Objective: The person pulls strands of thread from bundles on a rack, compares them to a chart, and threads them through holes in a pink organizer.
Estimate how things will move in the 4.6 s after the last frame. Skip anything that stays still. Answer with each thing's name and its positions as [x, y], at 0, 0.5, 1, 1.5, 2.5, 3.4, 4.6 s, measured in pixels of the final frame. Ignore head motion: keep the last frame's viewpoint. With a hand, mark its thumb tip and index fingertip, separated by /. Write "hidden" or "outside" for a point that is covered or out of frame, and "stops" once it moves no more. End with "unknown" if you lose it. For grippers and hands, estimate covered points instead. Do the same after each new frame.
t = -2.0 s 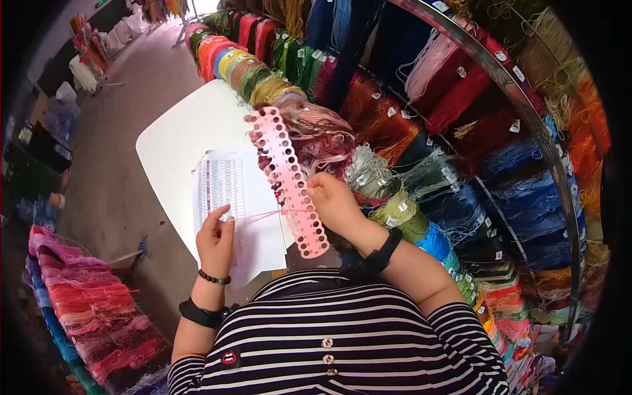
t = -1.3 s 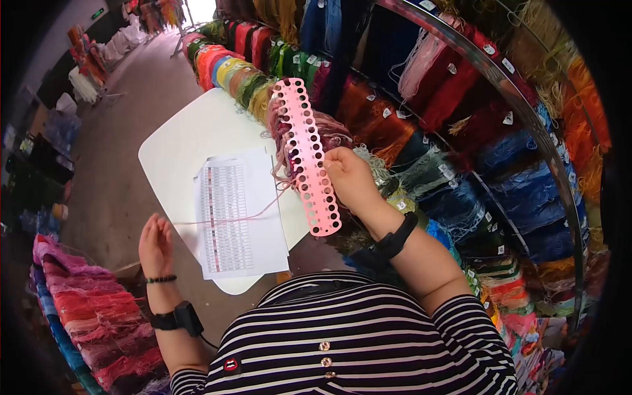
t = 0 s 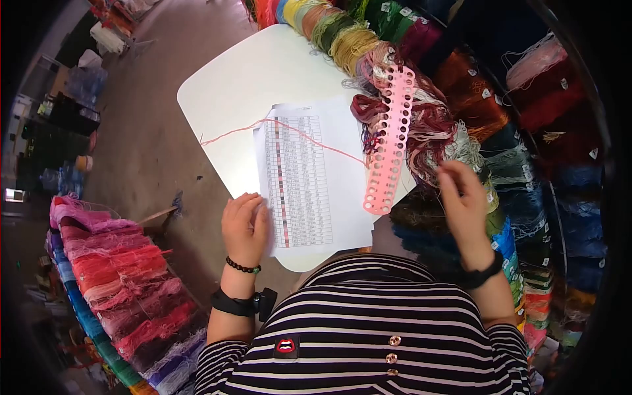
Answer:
left hand: [262, 210]/[259, 200] [273, 209]/[276, 200] [283, 201]/[290, 190] [284, 203]/[294, 190] [576, 138]/[574, 133] [576, 128]/[572, 123] [573, 121]/[570, 123]
right hand: [444, 177]/[447, 163] [489, 183]/[493, 172] [488, 183]/[491, 174] [488, 184]/[491, 176] [504, 194]/[510, 182] [505, 208]/[508, 199] [506, 208]/[507, 200]

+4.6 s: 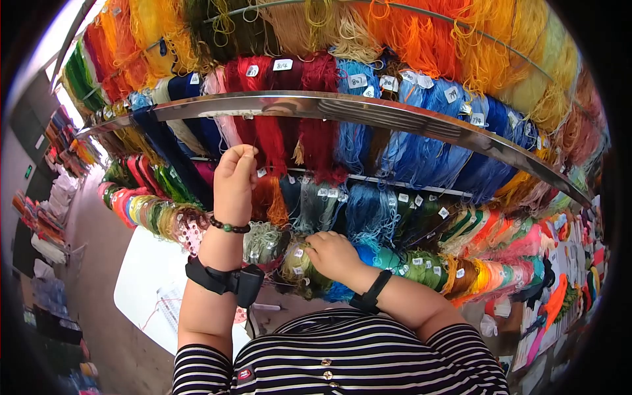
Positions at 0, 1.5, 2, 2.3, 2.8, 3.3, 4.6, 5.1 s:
pink perforated thread organizer: [196, 237] [196, 237] [196, 237] [196, 237] [218, 271] [216, 269] [223, 269] [223, 269]
dark burgundy thread strand: [256, 151] [172, 347] [155, 281] [193, 338] [223, 291] [225, 288] [175, 315] [178, 316]
left hand: [249, 151]/[254, 153] [154, 369]/[158, 368] [166, 356]/[172, 357] [198, 338]/[201, 333] [209, 302]/[209, 296] [211, 297]/[205, 285] [116, 334]/[118, 329] [189, 354]/[173, 346]
right hand: [310, 249]/[311, 241] [154, 353]/[160, 352] [43, 258]/[47, 276] [35, 151]/[33, 186] [217, 299]/[220, 299] [216, 294]/[223, 296] [230, 288]/[235, 286] [228, 289]/[234, 288]

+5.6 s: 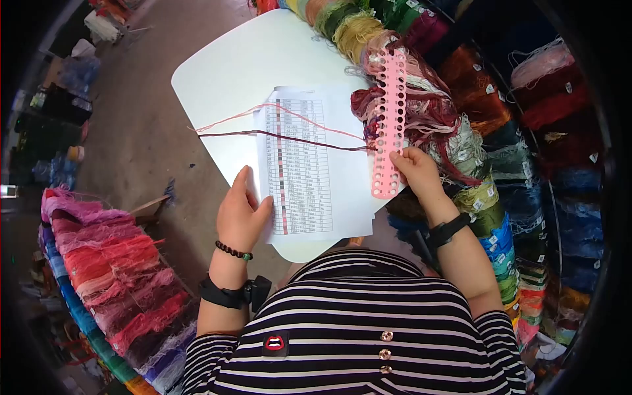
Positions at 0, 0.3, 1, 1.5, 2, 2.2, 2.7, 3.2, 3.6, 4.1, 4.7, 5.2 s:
dark red thread strand: hidden hidden hidden hidden hidden hidden hidden hidden hidden outside [218, 6] [164, 40]
left hand: [265, 201]/[244, 169] [267, 195]/[243, 167] [277, 183]/[239, 163] [247, 169]/[229, 152] [170, 67]/[177, 61] [181, 31]/[188, 33] outside outside outside outside [197, 9]/[195, 12] [139, 67]/[140, 72]
right hand: [392, 155]/[395, 162] [391, 156]/[396, 163] [392, 155]/[401, 165] [391, 155]/[399, 165] [414, 202]/[414, 202] [393, 201]/[397, 199] [295, 2]/outside outside outside outside outside [147, 64]/[152, 45]

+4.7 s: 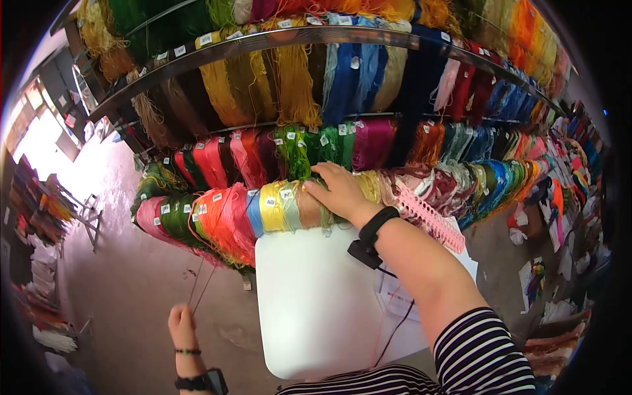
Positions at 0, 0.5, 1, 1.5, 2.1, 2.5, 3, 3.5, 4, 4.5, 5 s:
dark red thread strand: [200, 288] [334, 375] [486, 382] [572, 258] [536, 235] [512, 248] [499, 248] [476, 255] [466, 257] [465, 256] [470, 252]
left hand: [186, 308]/[190, 313] outside outside [470, 336]/[466, 333] [512, 247]/[505, 234] [502, 246]/[499, 245] [493, 253]/[493, 254] [451, 247]/[447, 246] [448, 243]/[438, 241] [440, 252]/[431, 249] [458, 240]/[447, 237]
right hand: [310, 183]/[315, 167] [384, 387]/[366, 382] [527, 350]/[520, 346] unknown

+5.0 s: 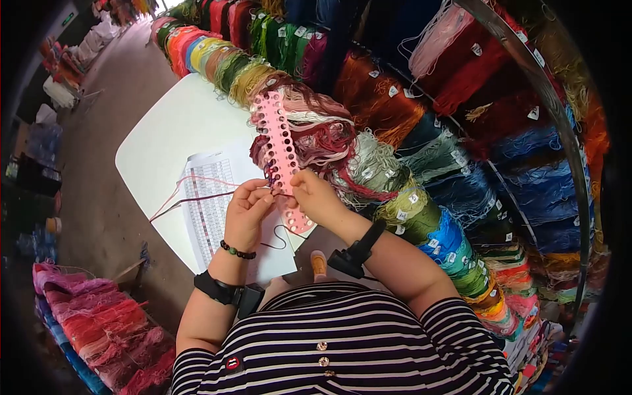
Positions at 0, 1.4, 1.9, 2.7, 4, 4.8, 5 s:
pink perforated thread organizer: [283, 162] [291, 160] [286, 170] [281, 182] [281, 190] [289, 178] [286, 171]
dark burgundy thread strand: [206, 197] [206, 197] [206, 197] [205, 221] [208, 222] [200, 190] [196, 188]
dark red thread strand: [279, 235] [214, 218] [206, 221] [202, 234] [205, 233] [200, 192] [197, 190]
left hand: [269, 196]/[265, 181] [118, 250]/[115, 248] [261, 210]/[266, 204] [253, 222]/[263, 221] [261, 219]/[268, 214] [122, 181]/[126, 167] [112, 183]/[106, 174]
right hand: [295, 190]/[294, 184] [306, 180]/[306, 182] [299, 190]/[298, 192] [293, 198]/[293, 199] [294, 204]/[294, 205] [305, 195]/[308, 195] [301, 192]/[305, 190]

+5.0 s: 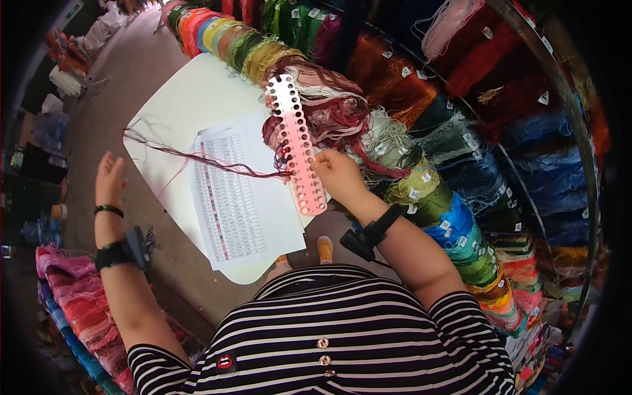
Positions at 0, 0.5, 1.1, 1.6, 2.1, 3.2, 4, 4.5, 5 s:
left hand: [119, 157]/[113, 149] [195, 227]/[176, 207] [212, 234]/[185, 214] [204, 231]/[177, 211] [209, 213]/[181, 194] [209, 215]/[185, 194] [184, 205]/[170, 191] [182, 202]/[171, 188] [218, 194]/[210, 175]
right hand: [313, 167]/[316, 166] [342, 163]/[346, 146] [387, 132]/[398, 120] [383, 132]/[393, 121] [383, 132]/[395, 121] [392, 132]/[398, 126] [537, 107]/[540, 105] [553, 120]/[551, 121] [346, 204]/[342, 197]

